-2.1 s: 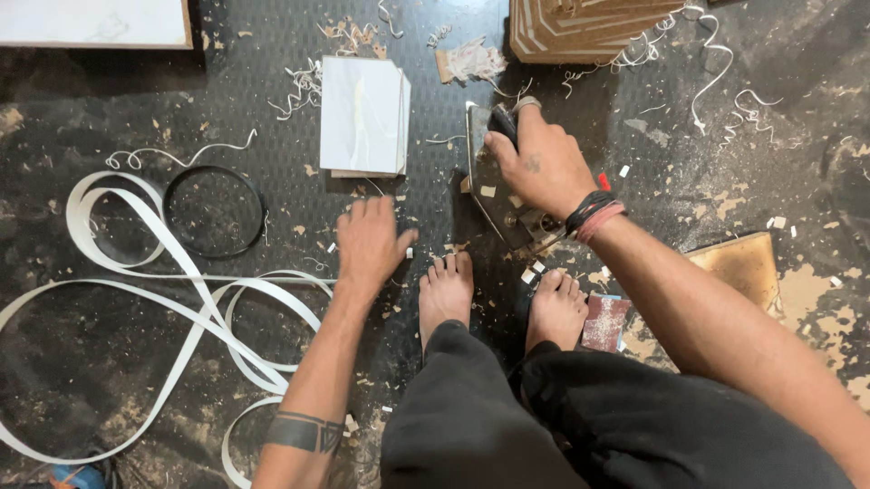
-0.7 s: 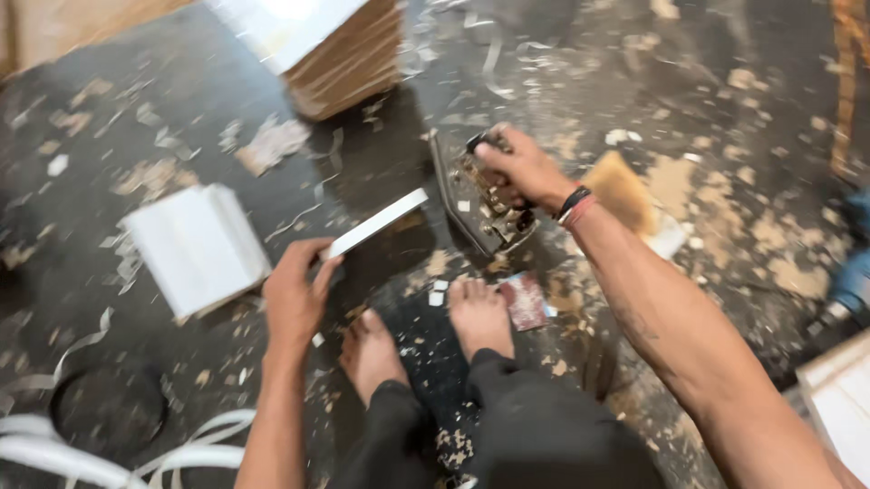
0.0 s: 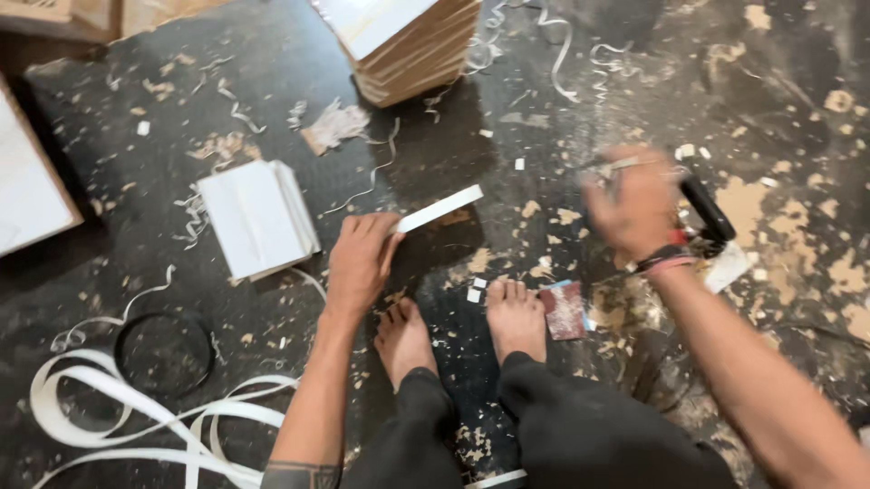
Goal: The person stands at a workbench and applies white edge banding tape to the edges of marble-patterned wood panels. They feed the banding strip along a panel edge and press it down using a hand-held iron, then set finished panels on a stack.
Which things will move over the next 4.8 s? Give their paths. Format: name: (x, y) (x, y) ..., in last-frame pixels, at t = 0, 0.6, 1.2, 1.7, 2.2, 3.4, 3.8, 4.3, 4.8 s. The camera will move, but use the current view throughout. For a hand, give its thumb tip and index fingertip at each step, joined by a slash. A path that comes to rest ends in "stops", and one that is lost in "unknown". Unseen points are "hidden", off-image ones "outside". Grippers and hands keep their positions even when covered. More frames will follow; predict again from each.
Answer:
small marble-patterned wood panel: (432, 212) (429, 215) (426, 215) (418, 221) (432, 214) (429, 223) (426, 226) (431, 223) (419, 228)
left hand: (400, 235)/(396, 217) (402, 235)/(395, 217) (402, 232)/(397, 216) (402, 229)/(395, 213) (410, 230)/(401, 211) (403, 240)/(388, 200) (393, 250)/(384, 234) (406, 237)/(390, 207) (411, 239)/(393, 232)
right hand: (585, 182)/(604, 157) (441, 107)/(422, 150) (439, 116)/(414, 150) (401, 196)/(398, 165) (450, 208)/(447, 192) (458, 198)/(454, 185) (449, 204)/(446, 182) (351, 258)/(325, 210) (391, 237)/(372, 183)

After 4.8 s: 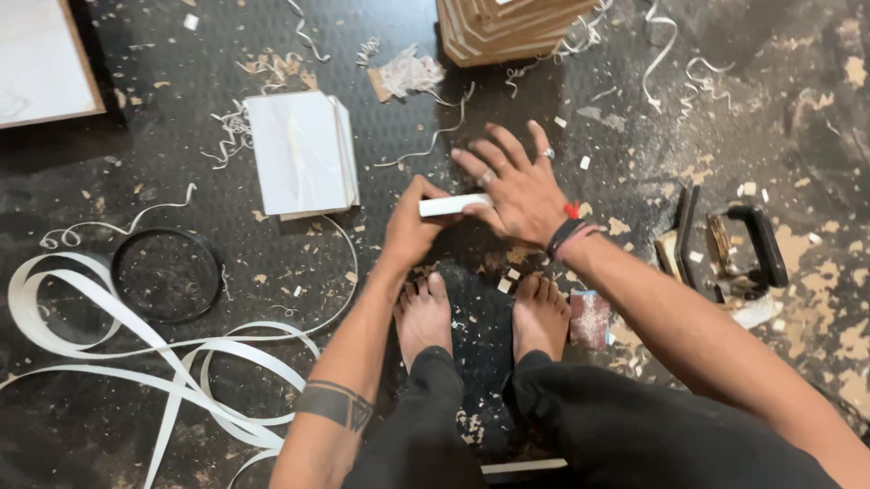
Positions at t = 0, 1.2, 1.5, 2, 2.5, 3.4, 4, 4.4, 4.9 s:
small marble-patterned wood panel: (473, 205) (473, 211) (490, 218) (519, 207) (510, 221) (286, 153) stops
small marble-patterned wood panel: outside outside outside outside outside outside outside outside (592, 8)
left hand: (455, 214)/(438, 203) (457, 218)/(438, 210) (438, 237)/(441, 217) (481, 235)/(457, 191) (471, 242)/(465, 217) (254, 181)/(245, 166) (327, 247)/(315, 243) (394, 273)/(395, 256) (466, 296)/(457, 276)
right hand: (451, 208)/(444, 146) (510, 131)/(527, 84) (568, 158)/(562, 149) (553, 186)/(550, 168) (545, 192)/(532, 177) (534, 219)/(531, 212) (540, 181)/(538, 190) (522, 31)/outside (570, 99)/(585, 93)

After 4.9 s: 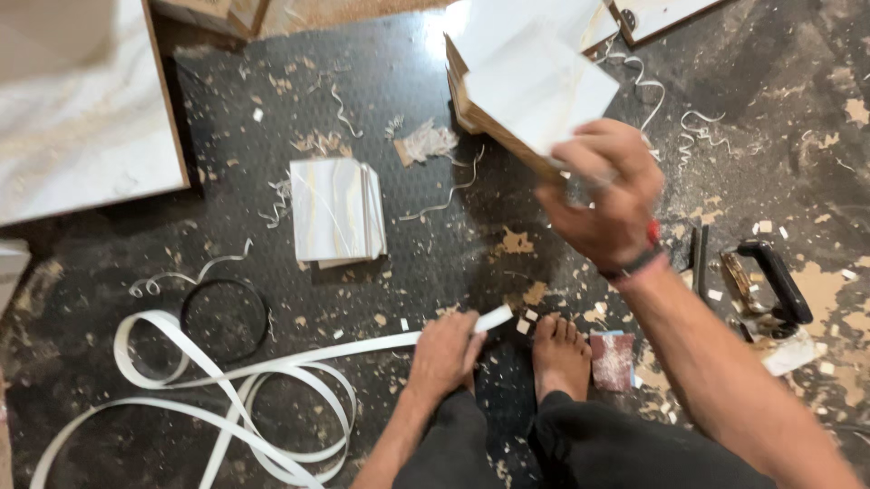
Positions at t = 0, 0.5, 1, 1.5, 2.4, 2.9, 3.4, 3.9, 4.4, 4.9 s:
old metal clothes iron with black handle: (750, 285) (750, 285) (750, 285) (750, 285) (750, 285) (742, 292) (637, 222) (556, 202) (512, 213) (512, 216)
small marble-patterned wood panel: (540, 92) (573, 188) (542, 229) (537, 224) (526, 221) (524, 222) (516, 227) (506, 227) (475, 240) (476, 241)
long white edge banding strip: (231, 387) (234, 382) (242, 375) (250, 370) (240, 378) (228, 389) (206, 402) stops
left hand: (484, 335)/(476, 316) (481, 263)/(472, 240) (530, 241)/(529, 212) (513, 238)/(510, 212) (507, 229)/(502, 213) (509, 229)/(505, 213) (507, 228)/(506, 216) (506, 223)/(502, 204) (471, 229)/(468, 220) (480, 221)/(470, 223)
right hand: (553, 156)/(562, 150) (608, 211)/(619, 197) (566, 226)/(563, 198) (555, 222)/(553, 208) (675, 222)/(675, 227) (758, 258)/(765, 270) (665, 164)/(656, 181) (547, 137)/(565, 137) (499, 150)/(524, 152) (499, 149)/(520, 147)

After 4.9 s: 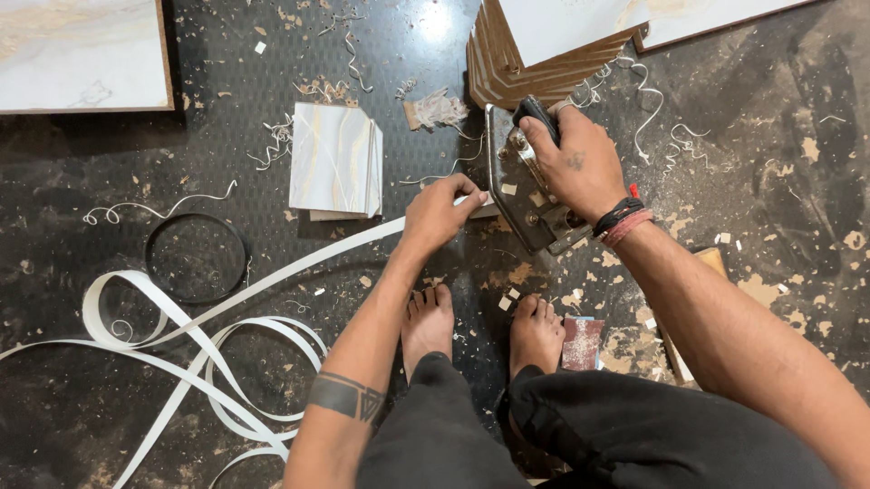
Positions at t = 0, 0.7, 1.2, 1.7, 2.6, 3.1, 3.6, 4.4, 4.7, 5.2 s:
old metal clothes iron with black handle: (536, 183) (539, 183) (546, 186) (581, 182) (692, 294) (709, 293) stops
small marble-patterned wood panel: (487, 208) (488, 211) (493, 206) (511, 202) (515, 201) (526, 201) (517, 202) stops
long white edge banding strip: (190, 329) (194, 327) (197, 326) (205, 323) (319, 268) (239, 320) (219, 316) (209, 319) stops
left hand: (486, 193)/(473, 195) (486, 203)/(483, 195) (487, 210)/(484, 201) (483, 219)/(503, 197) (497, 208)/(493, 199) (492, 211)/(493, 199) (500, 210)/(497, 200) (483, 216)/(477, 210) (495, 213)/(491, 197) (462, 219)/(473, 207)
right hand: (527, 119)/(541, 123) (528, 132)/(541, 126) (537, 136)/(553, 130) (581, 144)/(598, 131) (694, 288)/(700, 279) (568, 166)/(573, 158) (508, 138)/(522, 165) (456, 148)/(481, 162) (525, 125)/(524, 157) (436, 191)/(433, 153)

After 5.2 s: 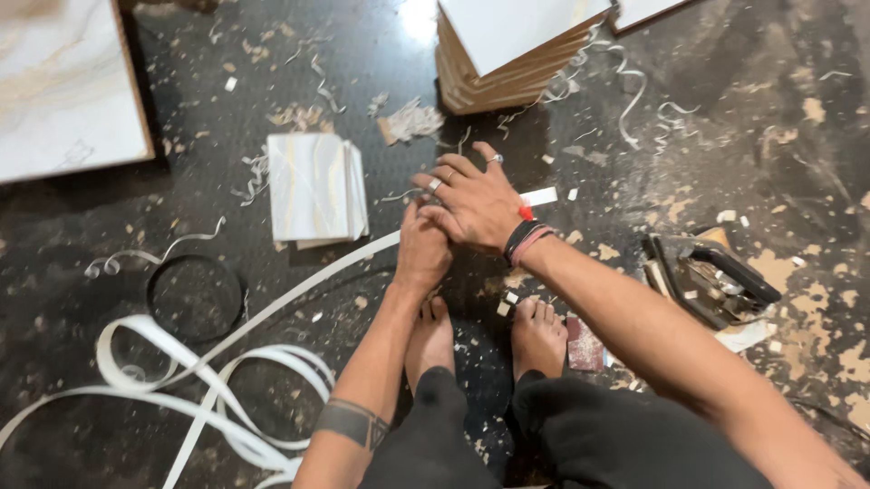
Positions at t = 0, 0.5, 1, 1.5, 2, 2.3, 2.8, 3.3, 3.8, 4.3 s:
small marble-patterned wood panel: (500, 209) (500, 206) (500, 209) (505, 208) (504, 209) (503, 209) (506, 214) (507, 211) (494, 209) (517, 203)
long white edge banding strip: (197, 364) (197, 366) (198, 365) (200, 369) (202, 369) (201, 370) (203, 360) (202, 367) (198, 365) (232, 367)
left hand: (449, 230)/(458, 217) (470, 220)/(467, 211) (474, 219)/(472, 203) (473, 220)/(471, 203) (476, 218)/(473, 201) (477, 219)/(473, 201) (473, 233)/(467, 223) (481, 226)/(479, 208) (479, 214)/(473, 183) (512, 212)/(508, 196)
right hand: (411, 211)/(406, 171) (465, 251)/(436, 171) (481, 221)/(482, 156) (566, 162)/(555, 163) (557, 190)/(564, 199) (541, 184)/(558, 191) (442, 166)/(465, 175) (527, 126)/(528, 154) (509, 212)/(500, 189) (535, 203)/(538, 184)

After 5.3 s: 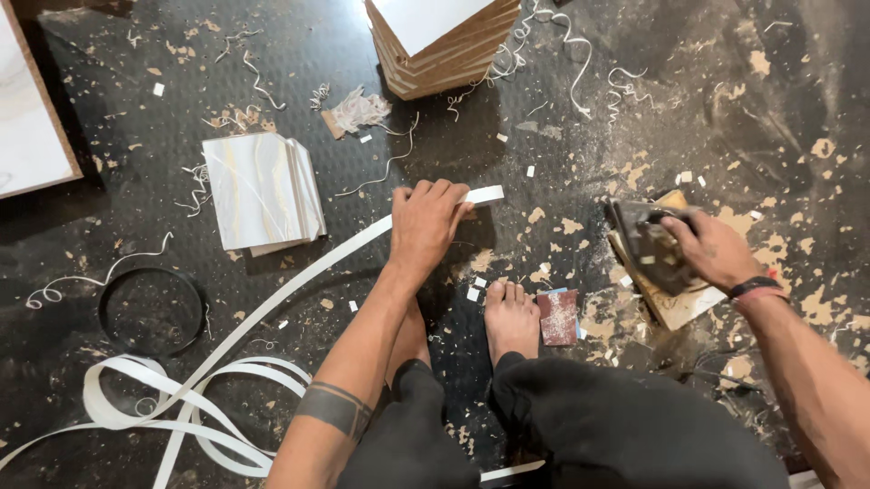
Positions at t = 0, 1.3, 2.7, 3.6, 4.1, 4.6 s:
old metal clothes iron with black handle: (655, 247) (522, 206) (461, 208) (407, 227) (401, 230) (405, 224)
small marble-patterned wood panel: (465, 201) (462, 208) (430, 218) (399, 228) (391, 229) hidden
long white edge banding strip: (188, 390) (182, 397) (171, 402) (169, 407) (147, 407) (174, 425)
left hand: (470, 204)/(465, 192) (466, 212)/(460, 200) (420, 225)/(412, 211) (390, 225)/(385, 223) (389, 225)/(379, 203) (376, 259)/(366, 233)
right hand: (666, 220)/(671, 229) (565, 138)/(554, 171) (461, 167)/(490, 159) (409, 185)/(437, 179) (405, 185)/(432, 178) (401, 189)/(424, 184)

